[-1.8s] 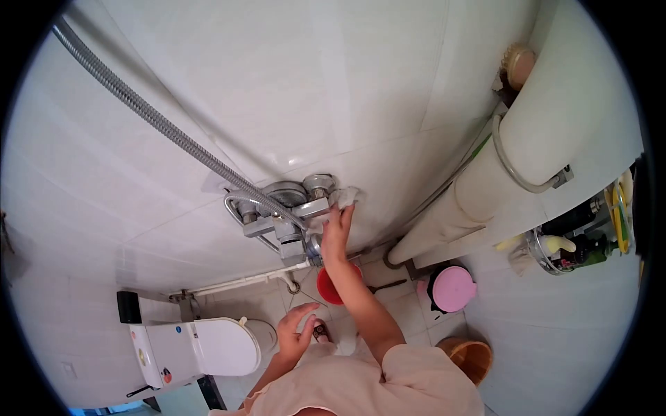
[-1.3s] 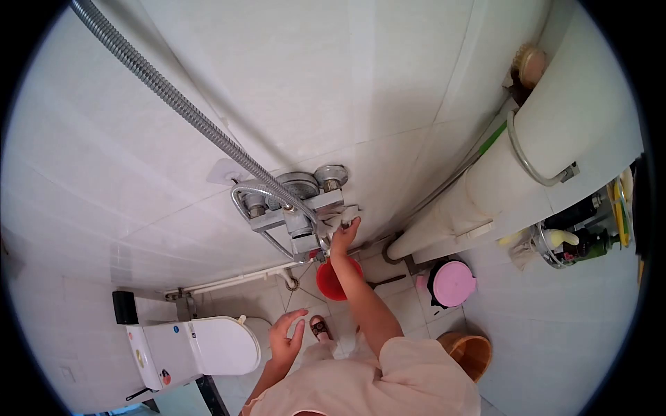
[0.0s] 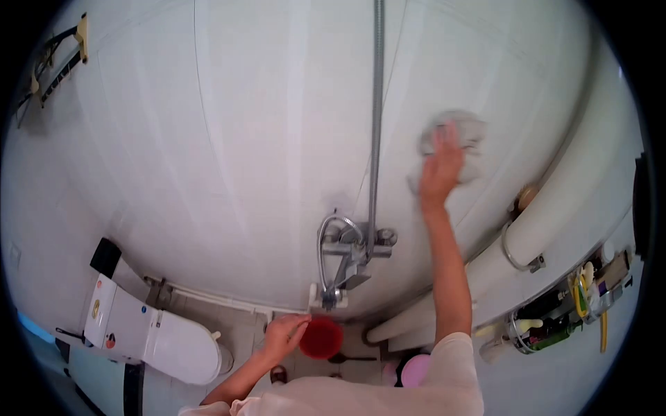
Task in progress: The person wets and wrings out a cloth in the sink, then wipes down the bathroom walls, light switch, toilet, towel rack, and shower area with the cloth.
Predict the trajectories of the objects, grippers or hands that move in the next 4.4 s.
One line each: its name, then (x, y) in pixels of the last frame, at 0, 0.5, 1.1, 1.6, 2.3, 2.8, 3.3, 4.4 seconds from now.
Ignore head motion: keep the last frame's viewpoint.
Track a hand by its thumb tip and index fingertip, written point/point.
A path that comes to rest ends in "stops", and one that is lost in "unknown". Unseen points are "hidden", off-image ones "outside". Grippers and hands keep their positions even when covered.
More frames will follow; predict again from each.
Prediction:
light grey cloth: (454, 140) (499, 124) outside (378, 117) (385, 147) (388, 102) (443, 118) (244, 65)
metal shower hose: (377, 120) (377, 120) (377, 120) (384, 147) (340, 126) (344, 123) (370, 130) (358, 162)
left hand: (306, 325)/(309, 318) (317, 307)/(323, 300) (379, 217)/(377, 190) (380, 285)/(388, 269) (312, 297)/(314, 296) (300, 252)/(296, 249) (317, 291)/(315, 272) (300, 302)/(300, 299)
right hand: (429, 162)/(429, 139) (474, 133)/(483, 108) (409, 10)/outside (379, 133)/(359, 118) (378, 161)/(364, 152) (375, 123)/(354, 105) (437, 138)/(425, 108) (232, 61)/(216, 50)

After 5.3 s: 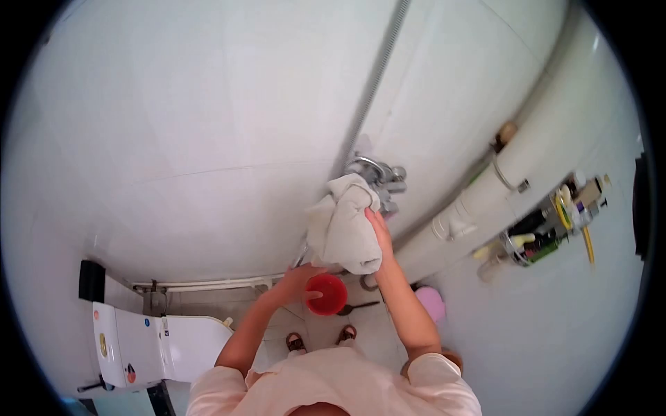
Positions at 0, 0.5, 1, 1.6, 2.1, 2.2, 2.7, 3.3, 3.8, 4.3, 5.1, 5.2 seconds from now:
light grey cloth: (346, 225) (382, 291) (458, 344) (467, 342) (494, 352) (502, 346) (512, 354) (618, 312) hidden hidden (633, 162) (624, 172)
metal shower hose: (367, 94) (565, 108) stops
left hand: (319, 294)/(324, 270) (366, 294)/(363, 281) (420, 336)/(418, 330) (477, 332)/(479, 336) (484, 323)/(485, 330) (492, 328)/(493, 329) (507, 340)/(514, 334) (619, 300)/(619, 294) (613, 311)/(617, 310) (605, 312)/(611, 312) (591, 166)/(597, 155) (601, 147)/(608, 137)
right hand: (364, 211)/(356, 201) (405, 295)/(408, 280) (462, 340)/(466, 328) (487, 378)/(495, 368) (511, 355)/(509, 358) (513, 355)/(511, 360) (522, 367)/(517, 372) unknown

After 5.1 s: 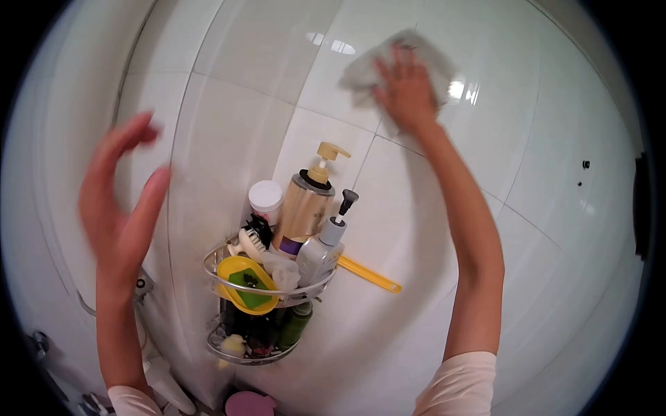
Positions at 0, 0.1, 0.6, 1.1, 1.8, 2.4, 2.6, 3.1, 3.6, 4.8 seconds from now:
light grey cloth: (400, 75) (382, 107) outside outside outside (143, 208) (200, 32) (180, 168) (219, 89) outside
left hand: (155, 180)/(147, 136) (171, 99)/(166, 45) unknown
right hand: (383, 90)/(387, 63) (371, 124)/(364, 97) (265, 21)/outside outside outside (146, 223)/(138, 209) (186, 53)/(181, 29) (184, 176)/(200, 124) (217, 93)/(248, 60) outside

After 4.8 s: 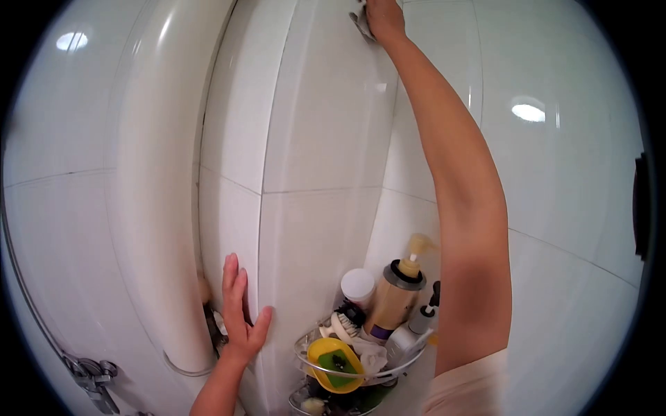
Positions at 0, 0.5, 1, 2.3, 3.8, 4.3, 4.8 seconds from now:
light grey cloth: (366, 19) (424, 142) (542, 34) (551, 294) hidden (533, 405) (481, 389)
left hand: (265, 307)/(244, 270) (262, 308)/(243, 270) (264, 308)/(240, 269) (459, 407)/(471, 397) (528, 370)/(543, 350) outside/(537, 413) (503, 398)/(498, 383)
right hand: outside (440, 137)/(426, 123) (523, 35)/(531, 17) (532, 309)/(542, 290) unknown

